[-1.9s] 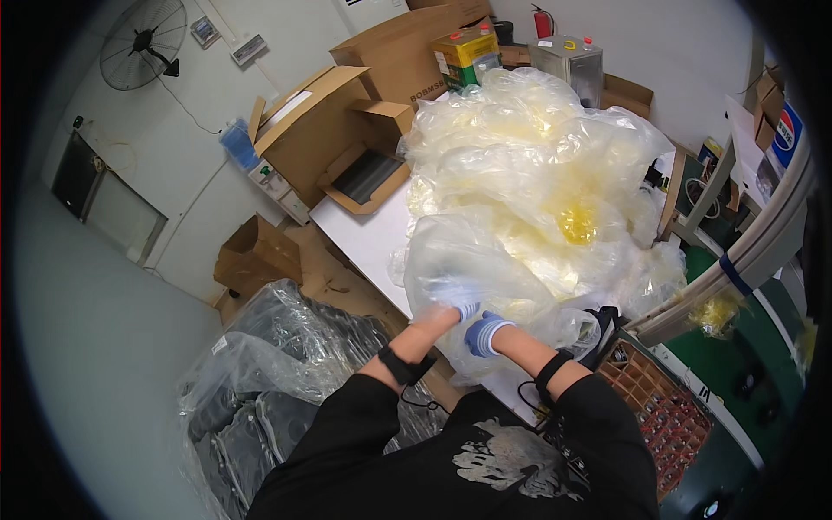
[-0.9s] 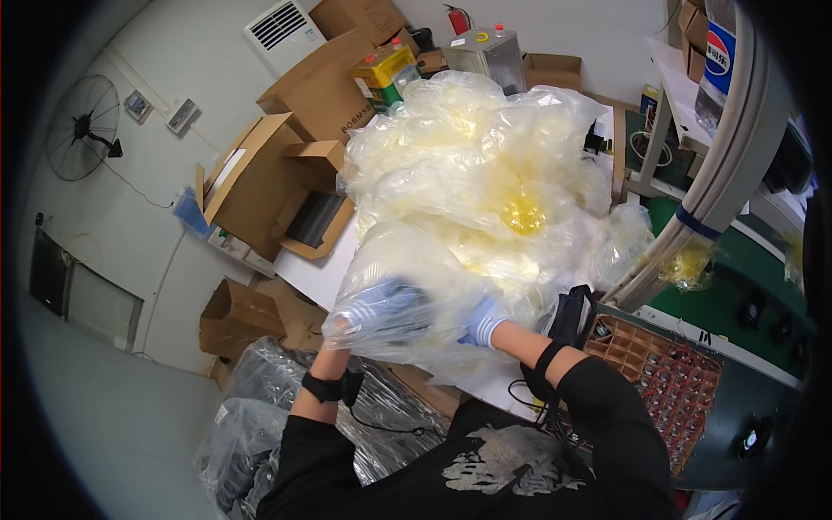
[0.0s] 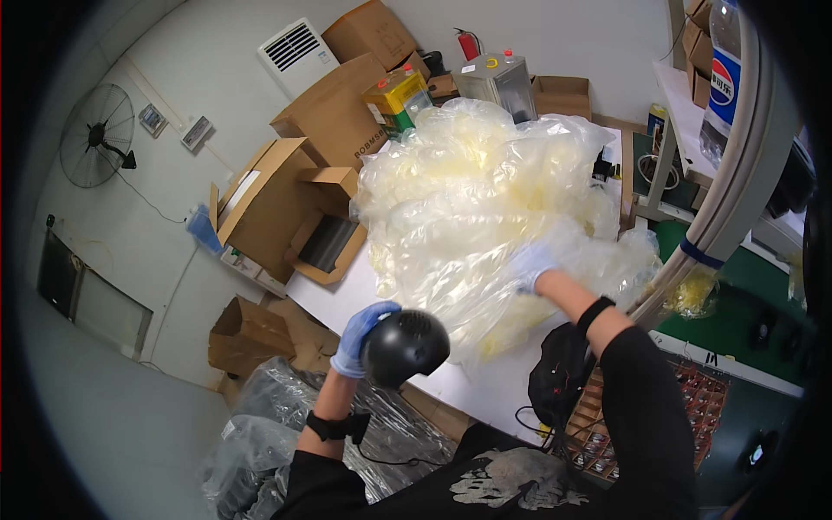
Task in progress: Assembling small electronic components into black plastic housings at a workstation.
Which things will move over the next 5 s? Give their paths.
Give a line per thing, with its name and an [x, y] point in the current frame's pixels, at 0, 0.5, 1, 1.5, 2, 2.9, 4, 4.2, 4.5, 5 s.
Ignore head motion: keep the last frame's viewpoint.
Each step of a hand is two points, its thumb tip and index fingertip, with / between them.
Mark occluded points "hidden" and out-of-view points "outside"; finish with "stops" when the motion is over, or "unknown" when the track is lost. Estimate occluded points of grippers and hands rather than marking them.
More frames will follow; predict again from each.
clear plastic bag: [474, 279] [455, 286] [509, 326] stops
black housing half with speaker grille: [387, 348] [453, 305] [442, 306] [534, 371] [539, 375] [546, 377] [529, 508] [533, 511] [526, 508] [513, 488]
plain black housing half: [424, 343] [467, 304] [478, 307] [571, 378] [575, 390] [582, 387] [581, 519] outside outside [564, 498]
strip of clear tape: hidden hidden [464, 313] [567, 362] [571, 371] [580, 387] outside outside outside [553, 499]
left hand: [378, 324]/[396, 310] [452, 281]/[446, 281] [435, 299]/[431, 270] [521, 381]/[523, 339] [553, 412]/[560, 358] [546, 391]/[539, 347] [565, 491]/[557, 483] [566, 499]/[562, 487] [555, 496]/[559, 484] [545, 464]/[562, 447]
right hand: [515, 282]/[513, 267] [503, 380]/[496, 355] [515, 396]/[528, 355] [528, 433]/[593, 345] [611, 376]/[582, 348] [577, 415]/[608, 373] [574, 503]/[567, 484] [576, 507]/[573, 486] [574, 505]/[572, 483] [573, 511]/[578, 480]

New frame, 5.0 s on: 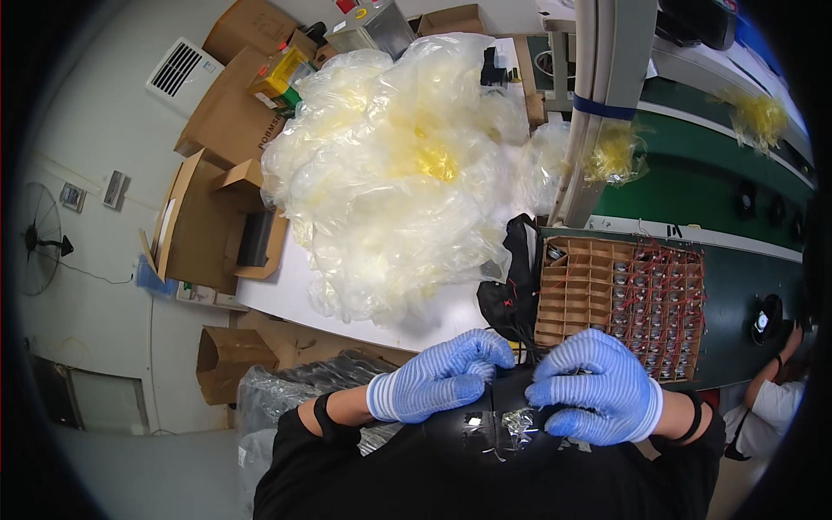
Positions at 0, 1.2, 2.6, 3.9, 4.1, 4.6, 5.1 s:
black housing half with speaker grille: [462, 422] [465, 426] [469, 289] [452, 259] [447, 271] [436, 265] [446, 248]
plain black housing half: [529, 422] [521, 423] [515, 281] [504, 247] [480, 235] [466, 225] [496, 239]
strip of clear tape: [515, 426] [514, 428] [509, 304] [534, 307] [520, 311] [513, 293] [502, 301]
left hand: [487, 386]/[509, 362] [488, 396]/[503, 369] [502, 299]/[479, 254] [509, 309]/[469, 256] [506, 309]/[470, 266] [504, 298]/[479, 265] [481, 272]/[436, 222]
right hand: [545, 436]/[538, 398] [528, 453]/[520, 422] [506, 320]/[532, 310] [539, 336]/[561, 330] [513, 325]/[538, 308] [512, 300]/[524, 296] [516, 312]/[521, 313]

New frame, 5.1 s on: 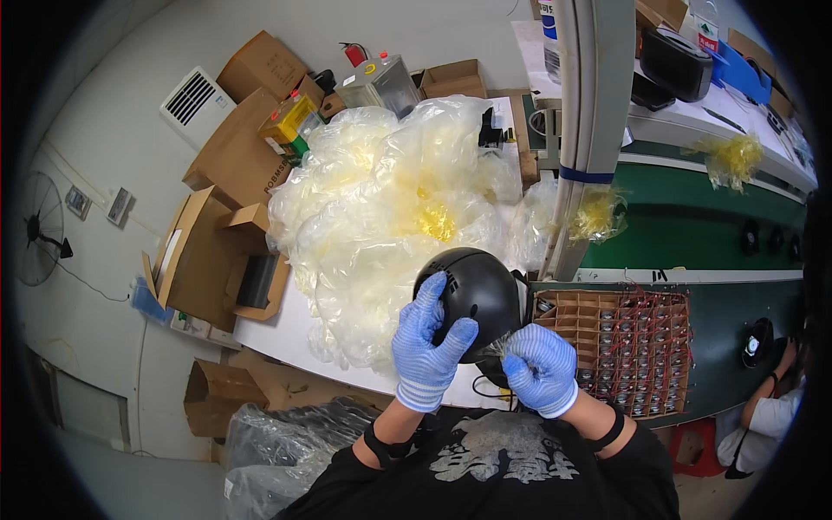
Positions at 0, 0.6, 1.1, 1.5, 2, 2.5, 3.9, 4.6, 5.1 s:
black housing half with speaker grille: [446, 302] [446, 286] [437, 312] [454, 336] [475, 390] [503, 375] [562, 312] [545, 326] [530, 345]
plain black housing half: [489, 294] [491, 275] [467, 275] [481, 301] [618, 428] [686, 256] [693, 168] [682, 233] [732, 200]
strip of clear tape: [494, 347] [502, 370] [587, 221] [594, 213] stops
left hand: [476, 322]/[437, 279] [454, 278]/[433, 254] [433, 296]/[415, 275] [439, 305]/[435, 281] [417, 317]/[473, 319] [443, 338]/[472, 362] [593, 288]/[595, 269] [571, 304]/[573, 301] [537, 335]/[540, 336]
right hand: [506, 356]/[511, 357] [522, 400]/[523, 391] [608, 220]/[602, 227] [582, 318]/[564, 253] [586, 341]/[554, 269] [627, 303]/[593, 262] [641, 251]/[660, 241] [664, 252]/[662, 255] [690, 258]/[683, 256]

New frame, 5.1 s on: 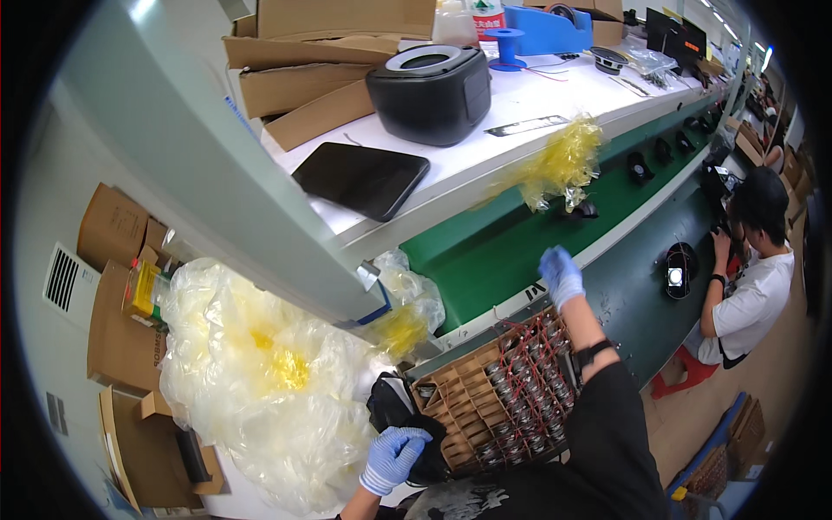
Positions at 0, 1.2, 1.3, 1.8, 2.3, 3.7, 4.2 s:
black housing half with speaker grille: [419, 451] outside outside [382, 519] outside [388, 518] [389, 493]
small speaker driver with red wire: hidden [489, 408] [489, 408] [489, 408] [497, 411] [473, 415] [442, 442]
left hand: [420, 441]/[424, 438] [363, 496]/[415, 486] [364, 503]/[418, 489] [360, 493]/[405, 483] [366, 501]/[406, 487] [353, 495]/[390, 482] [356, 490]/[380, 473]
right hand: [559, 251]/[551, 251] outside outside [519, 411]/[508, 406] [512, 409]/[515, 408] [488, 414]/[486, 390] [475, 388]/[470, 365]

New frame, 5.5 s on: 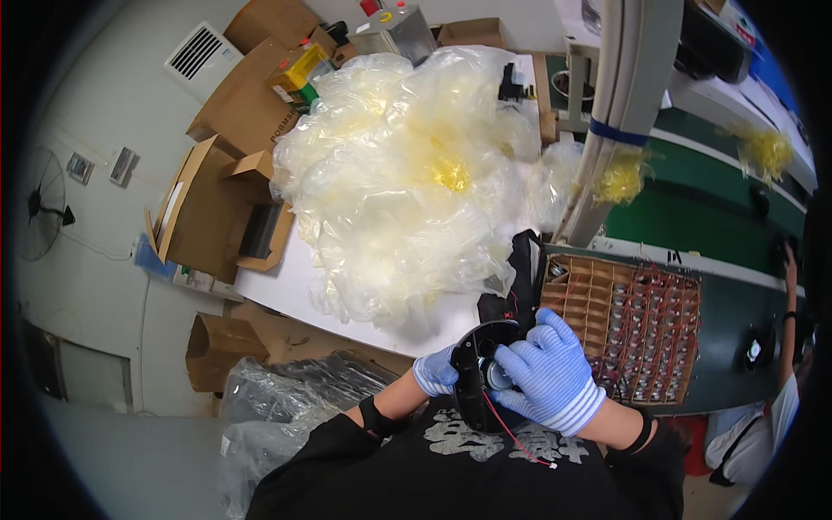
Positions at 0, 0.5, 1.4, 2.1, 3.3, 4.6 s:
black housing half with speaker grille: [486, 374] [484, 375] [482, 377] [513, 359] [706, 243] hidden
small speaker driver with red wire: [501, 374] [493, 375] [499, 375] [517, 358] hidden hidden
left hand: [458, 372]/[511, 329] [456, 371]/[514, 332] [458, 368]/[514, 330] [489, 348]/[535, 320] [425, 272]/[413, 257] [440, 350]/[427, 325]
right hand: [501, 394]/[503, 356] [500, 395]/[505, 364] [500, 393]/[510, 369] [542, 323]/[543, 304] [698, 230]/[691, 230] [525, 362]/[524, 356]

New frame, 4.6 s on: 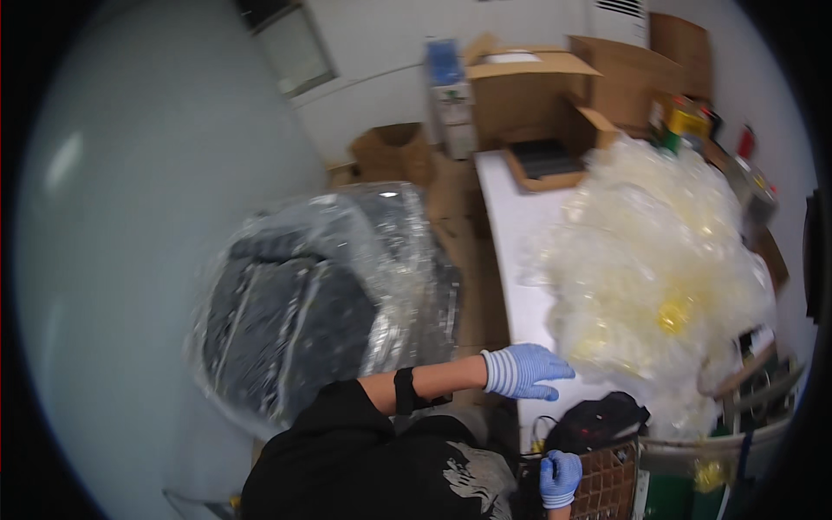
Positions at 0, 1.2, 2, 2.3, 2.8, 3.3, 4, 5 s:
clear bag packed with black housings: [325, 341] [325, 341] [325, 341] [325, 341] [325, 341] [328, 368] [308, 368] [382, 378]
large clear plastic sack: [325, 305] [263, 358] [263, 359] [273, 351] [268, 349] [260, 337] stops
left hand: [551, 392]/[565, 370] [283, 384]/[292, 375] [380, 464]/[370, 458] [391, 475]/[382, 459] [392, 480]/[390, 467] [315, 444]/[334, 452] [301, 431]/[313, 428] [342, 384]/[348, 386]
right hand: [546, 463]/[551, 460] [372, 455]/[350, 430] [383, 450]/[381, 444] [399, 468]/[397, 447] [403, 470]/[399, 442] [383, 432]/[398, 427] [361, 432]/[366, 430] [489, 411]/[484, 411]

